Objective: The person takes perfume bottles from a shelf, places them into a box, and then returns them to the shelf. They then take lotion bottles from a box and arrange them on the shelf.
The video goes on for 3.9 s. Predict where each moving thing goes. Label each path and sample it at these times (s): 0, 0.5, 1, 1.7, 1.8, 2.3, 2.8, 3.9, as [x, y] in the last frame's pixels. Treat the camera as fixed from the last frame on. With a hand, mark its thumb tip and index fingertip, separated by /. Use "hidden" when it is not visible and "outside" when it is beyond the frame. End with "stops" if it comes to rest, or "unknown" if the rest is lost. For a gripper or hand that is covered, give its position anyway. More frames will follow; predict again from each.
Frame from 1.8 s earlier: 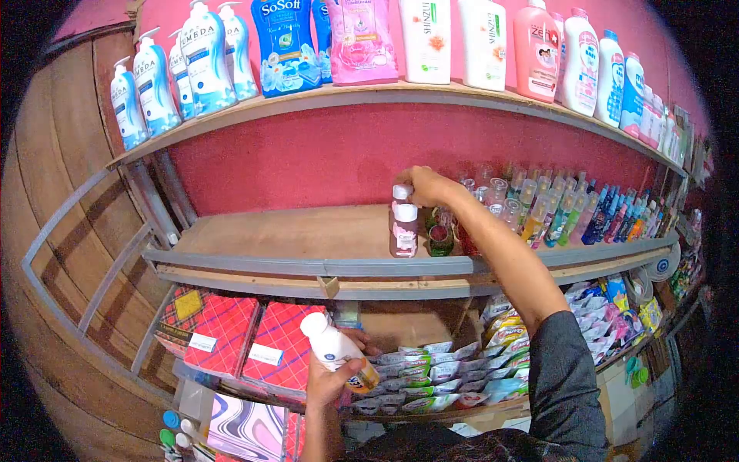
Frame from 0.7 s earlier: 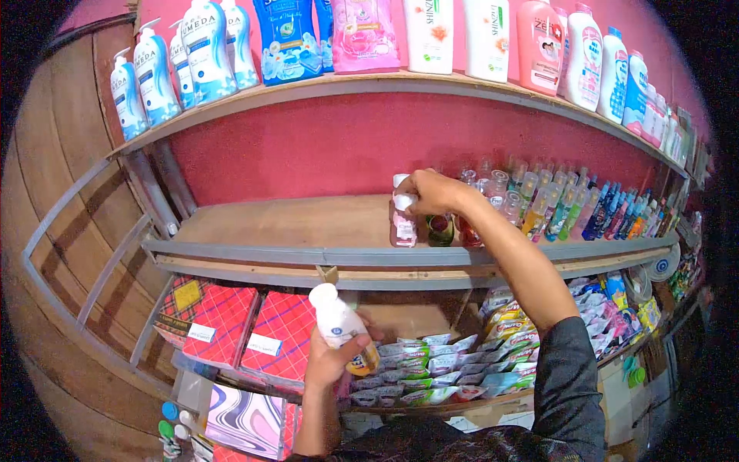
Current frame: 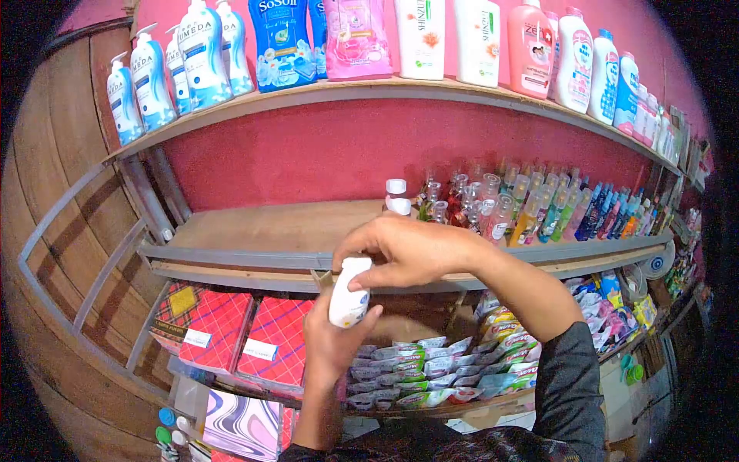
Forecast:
white and orange Nivea lotion bottle: [350, 293] [369, 163] [399, 170] [393, 173] [393, 174] [394, 168] [394, 168] hidden
left hand: [377, 309]/[349, 287] [311, 324]/[294, 310] [331, 326]/[318, 311] [345, 323]/[331, 310] [347, 324]/[334, 310] [388, 341]/[381, 327] [485, 403]/[489, 391] [513, 445]/[510, 435]
right hand: [357, 287]/[346, 266] [384, 144]/[383, 129] [396, 158]/[398, 146] [390, 164]/[391, 152] [390, 164]/[390, 148] [463, 184]/[462, 158] [518, 427]/[523, 421] outside

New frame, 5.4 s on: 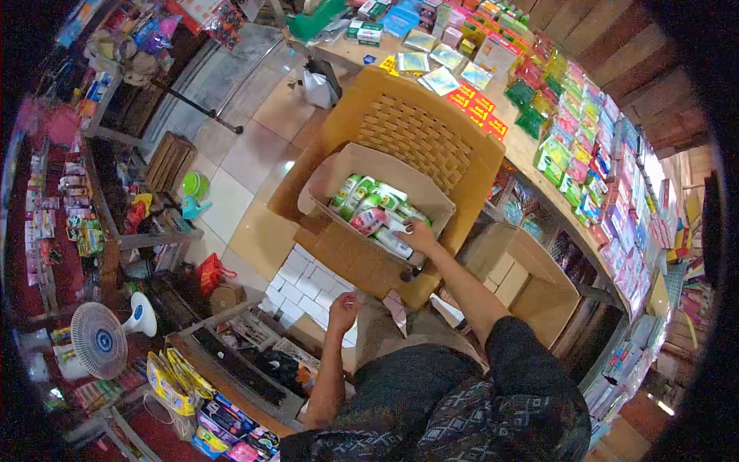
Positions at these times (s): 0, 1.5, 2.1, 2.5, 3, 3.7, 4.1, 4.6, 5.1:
pink Marina lotion bottle: [367, 221] [375, 202] [349, 303] [316, 430] outside outside outside outside outside
pink Marina lotion bottle: hidden [390, 200] [374, 303] [337, 401] outside outside outside outside outside
left hand: [360, 300]/[354, 295] [374, 218]/[361, 196] [369, 311]/[369, 307] [330, 424]/[327, 409] outside outside outside outside outside
right hand: [395, 235]/[405, 226] [392, 200]/[394, 200] [370, 303]/[358, 287] [326, 402]/[314, 386] outside outside outside outside outside

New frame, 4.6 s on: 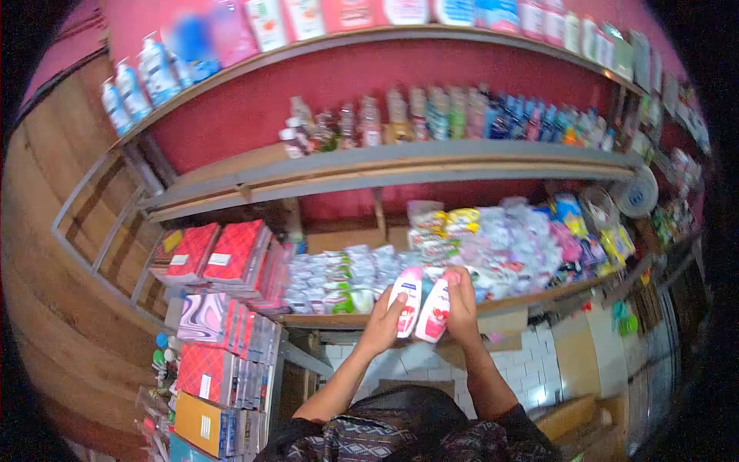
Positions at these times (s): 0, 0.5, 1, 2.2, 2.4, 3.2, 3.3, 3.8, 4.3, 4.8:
pink Marina lotion bottle: [404, 303] [282, 234] [243, 138] [273, 154] stops
pink Marina lotion bottle: [435, 308] [353, 292] [365, 271] [354, 237] [354, 235] [266, 106] [262, 107] [283, 130] [285, 136] [284, 138]
left hand: [402, 296]/[407, 290] [280, 239]/[280, 227] [244, 139]/[240, 130] [269, 158]/[272, 148] [268, 159]/[272, 149] [245, 127]/[248, 115] [248, 122]/[250, 109] [268, 135]/[270, 128] [271, 143]/[273, 137] [270, 146]/[271, 142]
right hand: [450, 278]/[444, 274] [349, 270]/[349, 259] [362, 257]/[362, 245] [337, 218]/[343, 207] [335, 216]/[342, 204] [253, 98]/[256, 87] [250, 99]/[254, 90] [273, 124]/[277, 118] [275, 132]/[280, 122] [272, 134]/[279, 125]

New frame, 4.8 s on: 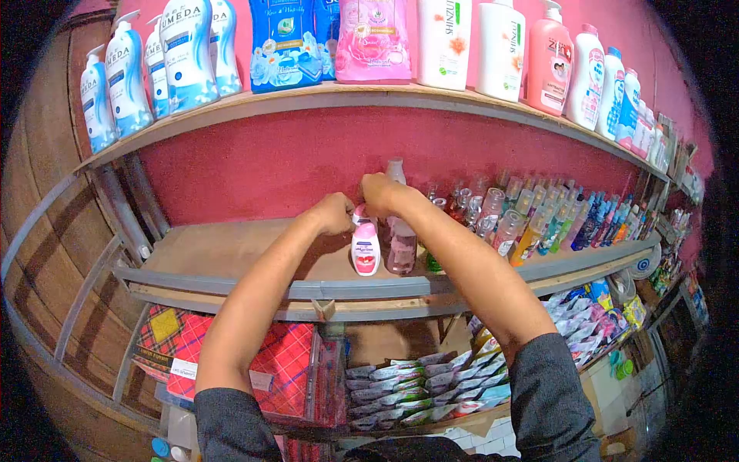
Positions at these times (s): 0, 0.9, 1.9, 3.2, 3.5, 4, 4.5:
pink Marina lotion bottle: [364, 217] [366, 216] [455, 235] hidden hidden hidden hidden
left hand: [350, 229]/[348, 221] [352, 226]/[352, 222] [389, 255]/[380, 204] [565, 432]/[564, 426] [580, 426]/[578, 422] unknown
right hand: [363, 214]/[373, 202] [412, 206]/[405, 186] [555, 402]/[556, 384] outside unknown

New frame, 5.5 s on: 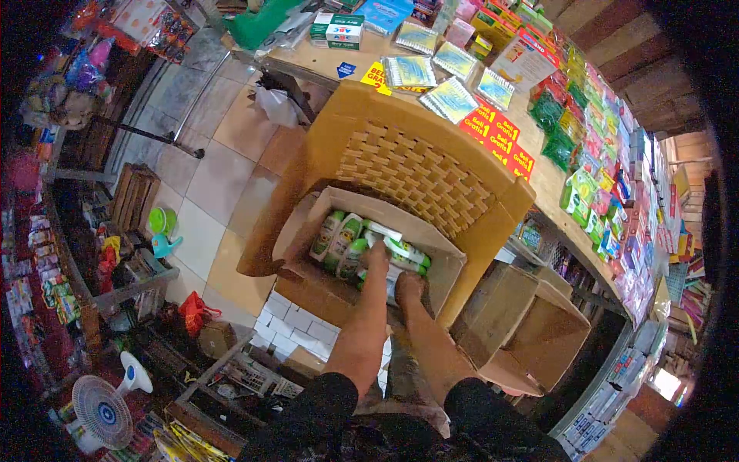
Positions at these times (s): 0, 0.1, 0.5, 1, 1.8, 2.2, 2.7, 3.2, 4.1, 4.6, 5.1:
small green-capped Marina lotion bottle: hidden hidden hidden [437, 289] outside outside outside outside outside hidden hidden
small green-capped Marina lotion bottle: hidden hidden hidden [293, 293] outside outside outside outside outside outside hidden
large green-capped Marina lotion bottle: hidden hidden hidden [321, 278] outside outside outside outside outside outside hidden
left hand: [385, 247]/[375, 248] [385, 234]/[380, 241] [393, 232]/[384, 240] [324, 300]/[316, 281] outside outside outside outside outside outside unknown
right hand: [402, 283]/[404, 279] [396, 285]/[399, 283] [398, 291]/[404, 289] [442, 303]/[451, 293] outside outside outside outside outside unknown

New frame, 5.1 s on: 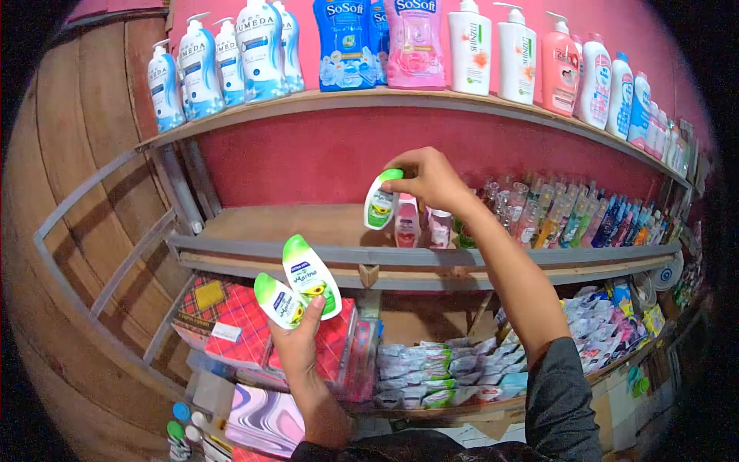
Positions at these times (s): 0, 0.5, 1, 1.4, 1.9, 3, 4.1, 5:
small green-capped Marina lotion bottle: [382, 200] [370, 222] stops
small green-capped Marina lotion bottle: [279, 301] [277, 287] [291, 286] [295, 284] [307, 275] [378, 194] [372, 199] hidden
large green-capped Marina lotion bottle: [311, 277] [309, 265] [323, 265] [326, 264] [337, 258] [298, 267] [305, 265] [333, 252]
left hand: [318, 299]/[298, 283] [315, 286]/[296, 272] [328, 286]/[309, 271] [331, 287]/[314, 271] [342, 278]/[330, 264] [318, 260]/[312, 255] [327, 259]/[322, 257] [353, 255]/[349, 255]
right hand: [388, 187]/[389, 174] [370, 214]/[372, 199] [373, 216]/[375, 202] [372, 216]/[374, 201] [361, 199]/[367, 187] [381, 189]/[380, 176] [377, 198]/[374, 185] [346, 205]/[341, 201]

